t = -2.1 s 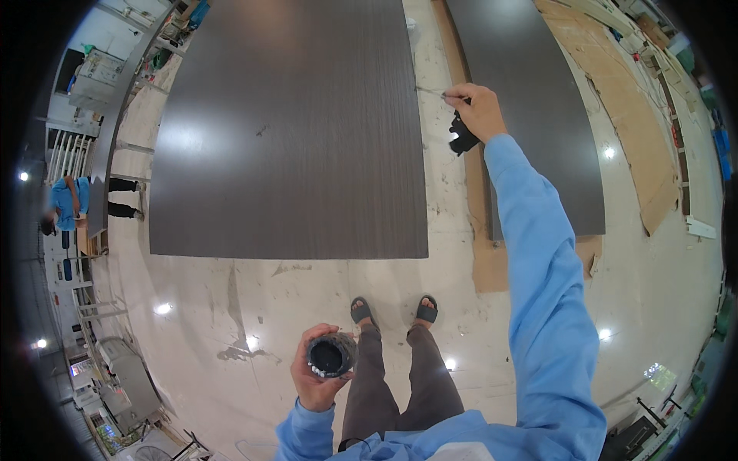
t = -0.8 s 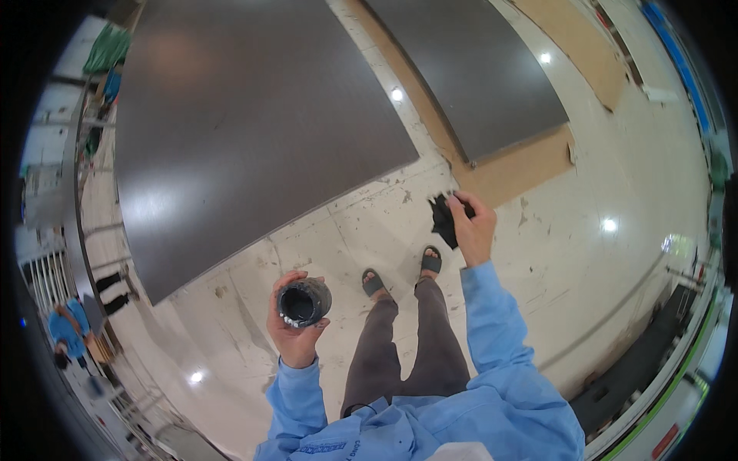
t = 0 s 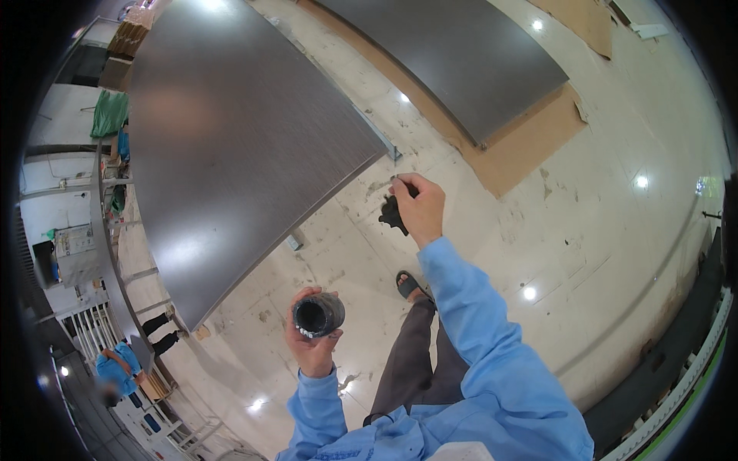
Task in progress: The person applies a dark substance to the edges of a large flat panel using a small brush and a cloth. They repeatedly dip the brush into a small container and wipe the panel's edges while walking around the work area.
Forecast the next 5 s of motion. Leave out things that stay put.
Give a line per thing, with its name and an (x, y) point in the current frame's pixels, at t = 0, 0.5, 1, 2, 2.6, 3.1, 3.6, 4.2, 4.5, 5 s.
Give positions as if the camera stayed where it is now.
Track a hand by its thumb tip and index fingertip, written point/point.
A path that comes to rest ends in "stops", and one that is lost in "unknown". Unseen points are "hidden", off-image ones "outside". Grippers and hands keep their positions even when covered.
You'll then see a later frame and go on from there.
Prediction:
small jar of dark paint: (317, 315) (287, 323) (228, 363) (206, 409) (210, 401) (212, 405) (218, 409) (216, 405) (215, 405) (209, 408)
small thin brush: (393, 176) (465, 221) (378, 361) (189, 441) (182, 435) (199, 442) (206, 447) (201, 442) stops
black cloth rag: (393, 212) (469, 255) (381, 393) (196, 448) (201, 452) (213, 456) (220, 460) (223, 460) (210, 452) (216, 457)
left hand: (343, 329)/(309, 291) (319, 339)/(275, 301) (249, 377)/(212, 348) (228, 420)/(188, 400) (232, 416)/(196, 390) (233, 419)/(198, 393) (242, 424)/(204, 397) (239, 421)/(203, 394) (237, 419)/(200, 393) (232, 423)/(197, 397)
right hand: (394, 180)/(393, 180) (472, 231)/(476, 229) (377, 375)/(385, 362) (192, 445)/(186, 447) (191, 443)/(184, 445) (202, 448)/(196, 448) (216, 455)/(208, 458) (211, 451)/(202, 453) stops

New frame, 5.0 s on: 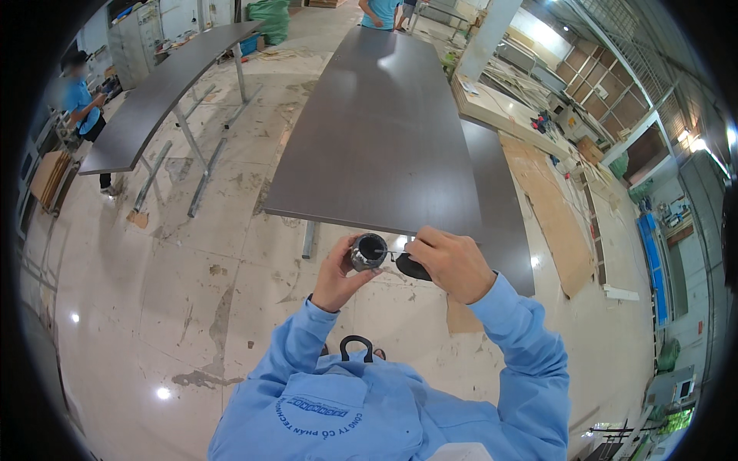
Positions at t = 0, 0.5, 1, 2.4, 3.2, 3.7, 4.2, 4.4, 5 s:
small jar of dark paint: (368, 251) (366, 253) (369, 252) (367, 274) (399, 301) (399, 302) (400, 302) (399, 302) (394, 304)
small thin brush: (392, 251) (394, 254) (396, 251) (468, 281) (466, 252) (469, 251) (462, 253) (454, 251) (461, 251)
black cloth rag: (412, 266) (416, 270) (421, 267) (452, 305) (457, 270) (458, 268) (451, 272) stops
left hand: (379, 272)/(368, 238) (377, 275)/(367, 238) (380, 274)/(370, 238) (374, 291)/(368, 260) (411, 316)/(395, 290) (409, 318)/(397, 291) (410, 317)/(397, 291) (411, 317)/(395, 292) (405, 321)/(393, 293)
right hand: (423, 255)/(417, 251) (423, 259)/(418, 253) (427, 256)/(422, 251) (462, 287)/(463, 287) (465, 258)/(466, 257) (467, 256)/(468, 254) (460, 256)/(461, 255) stops

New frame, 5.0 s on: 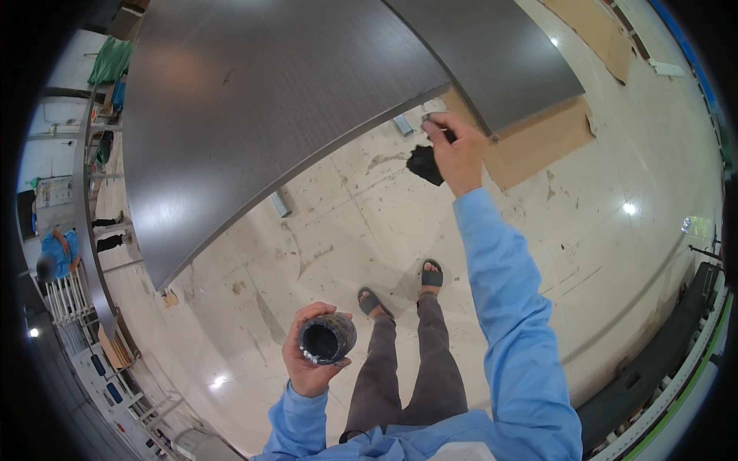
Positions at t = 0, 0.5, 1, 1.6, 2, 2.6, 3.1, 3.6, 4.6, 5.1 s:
small jar of dark paint: (327, 338) (326, 338) (322, 339) (319, 339) (317, 339) (316, 340) (315, 344) (314, 346) (325, 347) (317, 347)
small thin brush: (426, 114) (371, 151) (391, 136) (367, 150) (365, 151) (336, 166) (369, 148) (412, 129) (419, 119) (335, 166)
black cloth rag: (426, 164) (387, 185) (399, 182) (385, 193) (370, 190) (354, 204) (366, 190) (405, 177) (423, 161) (352, 201)
left hand: (357, 362)/(322, 309) (355, 361)/(322, 310) (350, 361)/(319, 313) (347, 359)/(315, 313) (345, 358)/(312, 314) (341, 359)/(312, 315) (339, 360)/(310, 317) (339, 364)/(308, 321) (353, 367)/(320, 319) (343, 365)/(312, 322)
right hand: (421, 128)/(422, 122) (376, 161)/(377, 154) (397, 142)/(399, 137) (382, 154)/(383, 148) (373, 156)/(373, 149) (347, 177)/(344, 170) (366, 162)/(368, 157) (409, 143)/(411, 138) (420, 130)/(423, 127) (340, 174)/(342, 168)

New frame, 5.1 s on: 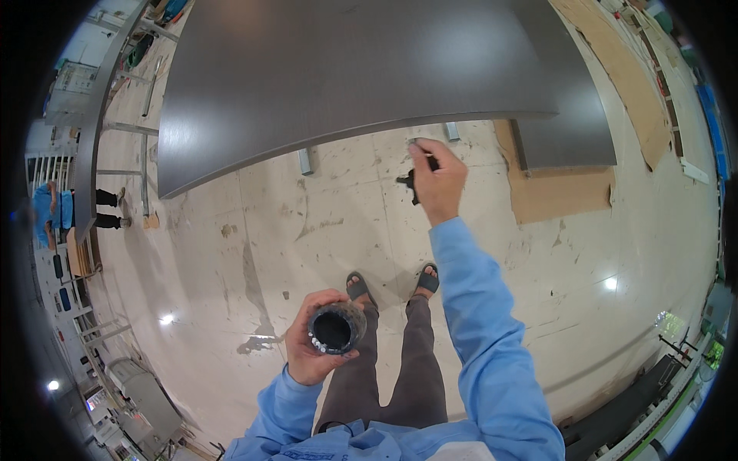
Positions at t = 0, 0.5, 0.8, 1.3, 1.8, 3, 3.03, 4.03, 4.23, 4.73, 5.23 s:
small jar of dark paint: (336, 327) (302, 321) (292, 322) (286, 321) (279, 319) (251, 318) (251, 319) (234, 308) (220, 303) (189, 291) (181, 292)
small thin brush: (411, 138) (382, 141) (383, 142) (378, 138) (415, 133) (362, 145) (354, 147) (325, 153) (327, 157) (317, 155) (311, 157)
black cloth rag: (414, 181) (386, 190) (382, 192) (371, 176) (385, 182) (351, 202) (349, 201) (324, 202) (314, 202) (305, 203) (301, 204)
left hand: (363, 355)/(337, 297) (327, 349)/(305, 294) (317, 350)/(295, 295) (309, 348)/(289, 294) (302, 343)/(282, 291) (270, 342)/(256, 293) (269, 343)/(255, 293) (252, 334)/(238, 285) (234, 327)/(224, 280) (199, 313)/(192, 269) (191, 314)/(186, 272)
right hand: (413, 149)/(416, 144) (392, 152)/(395, 149) (385, 154)/(387, 149) (385, 151)/(383, 146) (417, 142)/(417, 138) (350, 158)/(356, 155) (349, 158)/(355, 155) (331, 166)/(331, 161) (327, 162)/(329, 159) (316, 166)/(322, 162) (312, 168)/(321, 165)

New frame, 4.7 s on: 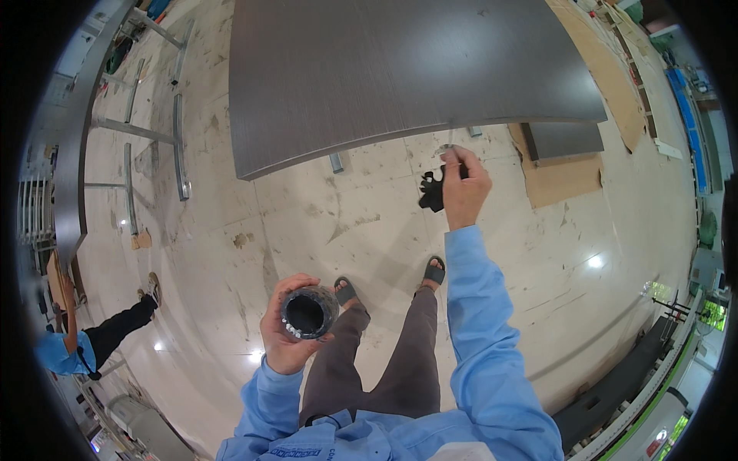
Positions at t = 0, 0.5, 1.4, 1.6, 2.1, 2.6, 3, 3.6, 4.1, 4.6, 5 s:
small jar of dark paint: (309, 312) (291, 317) (280, 316) (269, 317) (258, 321) (256, 326) (254, 329) (248, 331) (240, 333) (244, 333) (257, 332)
small thin brush: (449, 142) (437, 144) (406, 151) (430, 144) (401, 149) (424, 142) (401, 147) (394, 150) (403, 148) (453, 138) (501, 137)
black cloth rag: (432, 190) (423, 192) (404, 192) (403, 196) (393, 195) (398, 199) (382, 206) (382, 205) (392, 200) (436, 182) (474, 183)
left hand: (337, 337)/(306, 282) (319, 342)/(290, 287) (306, 343)/(278, 288) (294, 342)/(266, 288) (282, 347)/(256, 293) unknown
right hand: (450, 152)/(451, 150) (440, 154)/(447, 153) (418, 155)/(425, 157) (416, 156)/(423, 160) (408, 160)/(410, 157) (418, 158)/(418, 156) (390, 163)/(393, 160) (388, 165)/(392, 163) (396, 160)/(400, 157) (453, 147)/(456, 147) (497, 143)/(499, 143)

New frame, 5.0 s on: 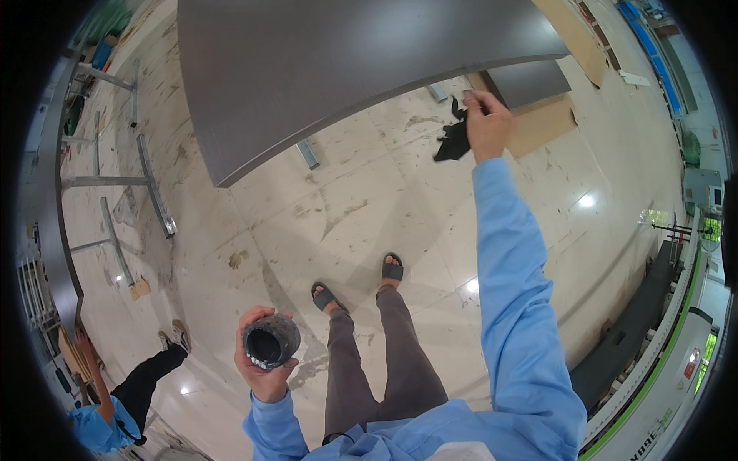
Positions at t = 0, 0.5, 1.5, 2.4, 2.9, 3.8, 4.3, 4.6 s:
small jar of dark paint: (271, 341) (299, 325) (254, 308) (227, 310) (237, 307) (246, 304) (243, 304) (241, 300)
small thin brush: (469, 88) (474, 84) (408, 211) (208, 320) (232, 319) (247, 314) (248, 307) (284, 278)
black cloth rag: (453, 138) (459, 128) (415, 262) (205, 300) (229, 299) (246, 306) (257, 300) (302, 296)
left hand: (300, 361)/(261, 312) (332, 348)/(285, 293) (279, 323)/(245, 283) (240, 327)/(210, 295) (254, 324)/(222, 291) (263, 318)/(231, 287) (260, 322)/(230, 288) (260, 315)/(230, 281)
right hand: (466, 94)/(469, 94) (482, 88)/(483, 89) (421, 222)/(423, 217) (224, 333)/(211, 326) (245, 323)/(235, 322) (262, 316)/(248, 314) (269, 316)/(257, 313) (306, 284)/(301, 279)

